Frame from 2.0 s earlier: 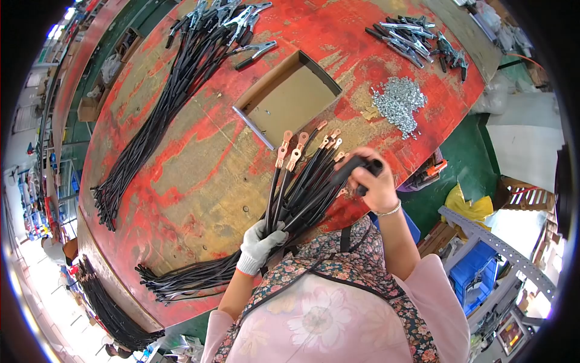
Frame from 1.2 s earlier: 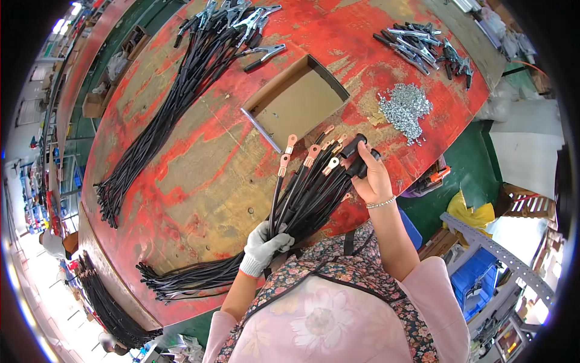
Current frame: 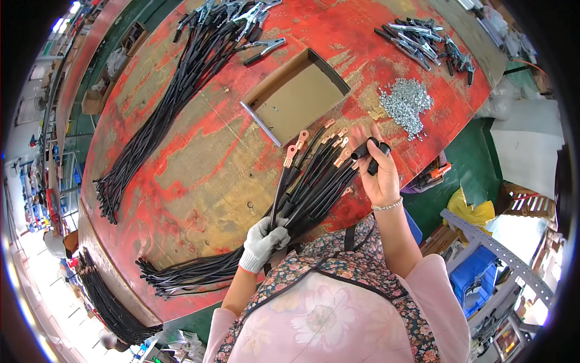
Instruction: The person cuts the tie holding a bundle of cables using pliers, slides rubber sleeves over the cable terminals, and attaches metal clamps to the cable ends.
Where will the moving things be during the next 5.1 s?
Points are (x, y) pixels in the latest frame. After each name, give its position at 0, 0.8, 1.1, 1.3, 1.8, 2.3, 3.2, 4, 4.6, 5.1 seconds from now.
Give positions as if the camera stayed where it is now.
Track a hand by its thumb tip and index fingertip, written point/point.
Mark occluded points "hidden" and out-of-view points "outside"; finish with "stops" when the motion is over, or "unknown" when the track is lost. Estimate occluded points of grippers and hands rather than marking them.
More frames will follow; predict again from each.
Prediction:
handful of black rubber sleeves: (372, 153) (318, 208) (362, 182) (346, 176) (352, 148) (329, 179) hidden hidden hidden hidden
black rubber sleeve: hidden hidden hidden hidden hidden hidden (450, 67) (351, 133) (337, 143) hidden
bundle of black cables with copper terminals: (281, 225) (279, 222) (279, 222) (279, 223) (280, 224) (284, 225) (328, 181) (282, 219) (278, 215) (296, 195)
left hand: (282, 229)/(284, 222) (284, 224)/(286, 216) (280, 222)/(285, 214) (281, 224)/(284, 219) (286, 227)/(289, 224) (290, 226)/(292, 222) (299, 209)/(294, 206) (288, 222)/(287, 215) (283, 219)/(286, 212) (273, 229)/(264, 214)
right hand: (372, 142)/(371, 126) (311, 219)/(307, 201) (352, 192)/(347, 186) (342, 184)/(339, 173) (360, 147)/(353, 136) (326, 191)/(328, 170) (445, 69)/(451, 70) (361, 129)/(353, 122) (343, 146)/(341, 128) (305, 215)/(307, 206)

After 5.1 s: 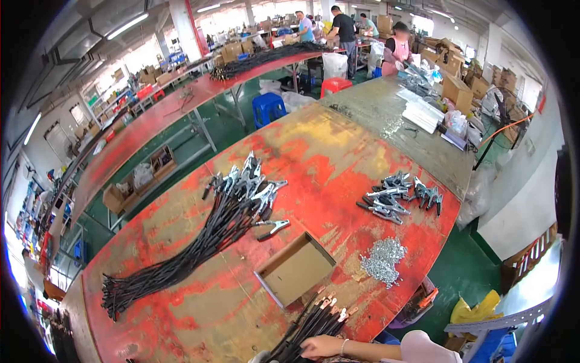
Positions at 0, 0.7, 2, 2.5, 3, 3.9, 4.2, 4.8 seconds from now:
bundle of black cables with copper terminals: (295, 340) (310, 326) (296, 348) outside stops
open cardboard box: (295, 269) (297, 268) (438, 209) (451, 170) (448, 175) stops
pile of metal clamps: (399, 195) (399, 195) (399, 195) (399, 195) (396, 200) (394, 220) (387, 224) (386, 222)
left hand: (275, 362)/(268, 352) outside/(243, 351) outside/(275, 361) outside/(264, 362) (374, 201)/(364, 190) (393, 195)/(388, 189) (378, 206)/(371, 198) (235, 326)/(221, 319)
right hand: (301, 353)/(303, 348) (324, 283)/(317, 277) (446, 237)/(449, 236) (454, 184)/(456, 175) (427, 190)/(434, 184) (414, 207)/(416, 197) (414, 210)/(419, 195) (416, 276)/(423, 272)

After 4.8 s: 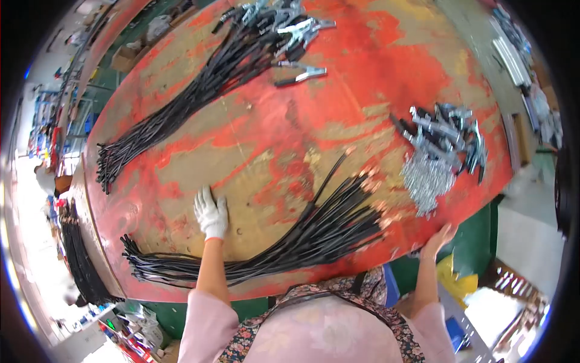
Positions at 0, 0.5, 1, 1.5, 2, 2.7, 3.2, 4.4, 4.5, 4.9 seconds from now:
left hand: (223, 200)/(207, 189) (221, 198)/(206, 189) (220, 198)/(204, 188) (221, 202)/(203, 192) (216, 200)/(206, 195) (218, 191)/(210, 190) (221, 193)/(217, 193) (242, 202)/(241, 206) (307, 294)/(325, 316) (233, 212)/(228, 219)
right hand: (449, 222)/(456, 220) (442, 219)/(455, 222) (439, 217)/(452, 220) (437, 218)/(450, 220) (436, 231)/(446, 222) (452, 241)/(454, 230) outside (353, 362)/outside outside outside

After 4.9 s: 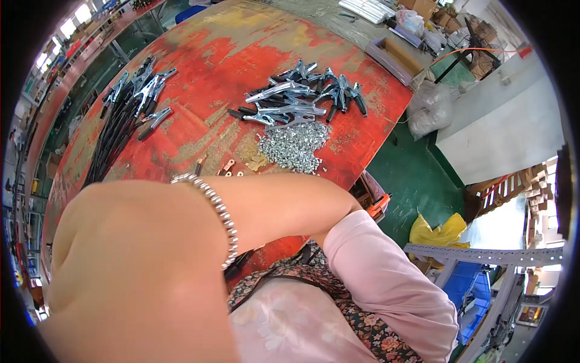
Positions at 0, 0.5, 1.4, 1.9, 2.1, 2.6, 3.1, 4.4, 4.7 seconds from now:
bundle of black cables with copper terminals: (234, 265) (234, 265) (177, 265) (183, 299) (211, 265) stops
metal clamp with black grip: hidden hidden (257, 80) (248, 62) (242, 67) (308, 154) (329, 180) (276, 154) (253, 163)
black cable with copper terminal: hidden hidden hidden hidden hidden (210, 221) (188, 214) (177, 248) (179, 249)
left hand: (139, 259)/(135, 266) (139, 242)/(135, 243) (189, 233)/(184, 234) (183, 266)/(172, 254) (175, 282)/(162, 271) (239, 182)/(233, 183) (209, 164)/(215, 173) (220, 179)/(230, 183) (230, 185)/(236, 191)

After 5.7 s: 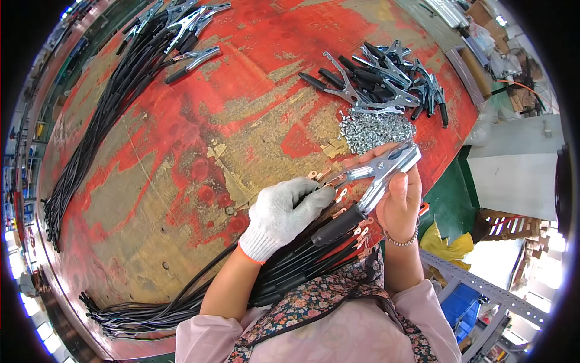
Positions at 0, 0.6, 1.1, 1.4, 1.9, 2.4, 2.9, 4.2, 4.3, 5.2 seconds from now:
metal clamp with black grip: (376, 181) (368, 180) (323, 146) (338, 153) (362, 173) (364, 177) (311, 143) (321, 145) (320, 145) (331, 152)
black cable with copper terminal: (228, 251) (231, 247) (219, 257) (221, 257) (229, 253) (230, 250) (228, 257) (229, 248) (229, 248) (229, 264)
left hand: (323, 193)/(317, 197) (321, 191)/(323, 180) (299, 166)/(310, 165) (305, 174)/(311, 170) (323, 188)/(324, 183) (322, 190)/(323, 180) (304, 168)/(307, 157) (309, 183)/(313, 166) (309, 182)/(312, 164) (312, 178)/(315, 162)
right hand: (403, 178)/(377, 150) (400, 174)/(369, 153) (347, 137)/(343, 138) (336, 137)/(337, 135) (329, 175)/(326, 163) (344, 169)/(340, 161) (407, 152)/(407, 145) (316, 171)/(318, 160) (315, 171)/(317, 160) (317, 173)/(323, 162)

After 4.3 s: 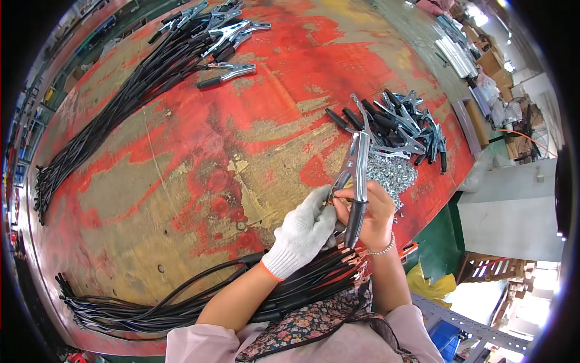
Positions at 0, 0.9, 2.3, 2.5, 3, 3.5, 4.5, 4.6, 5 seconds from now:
metal clamp with black grip: (354, 180) (362, 187) (359, 185) (344, 174) (260, 115) stops
metal clamp with black grip: hidden hidden hidden hidden (410, 139) (416, 186) (390, 234) stops
black cable with copper terminal: (245, 261) (246, 274) (245, 269) (241, 272) (232, 224) stops
black cable with copper terminal: hidden hidden hidden hidden hidden (258, 253) (248, 276) stops
left hand: (329, 210)/(331, 195) (332, 207)/(334, 193) (330, 208)/(330, 190) (321, 199)/(321, 183) (282, 179)/(266, 164) (311, 200)/(311, 211) (342, 242)/(333, 239) (343, 241)/(334, 239) (341, 242)/(337, 235)
right hand: (336, 201)/(342, 192) (340, 203)/(346, 194) (345, 212)/(346, 199) (362, 199)/(363, 188) (415, 148)/(418, 135) (425, 196)/(413, 177) (415, 234)/(407, 191) (410, 239)/(403, 191) (414, 240)/(406, 193)

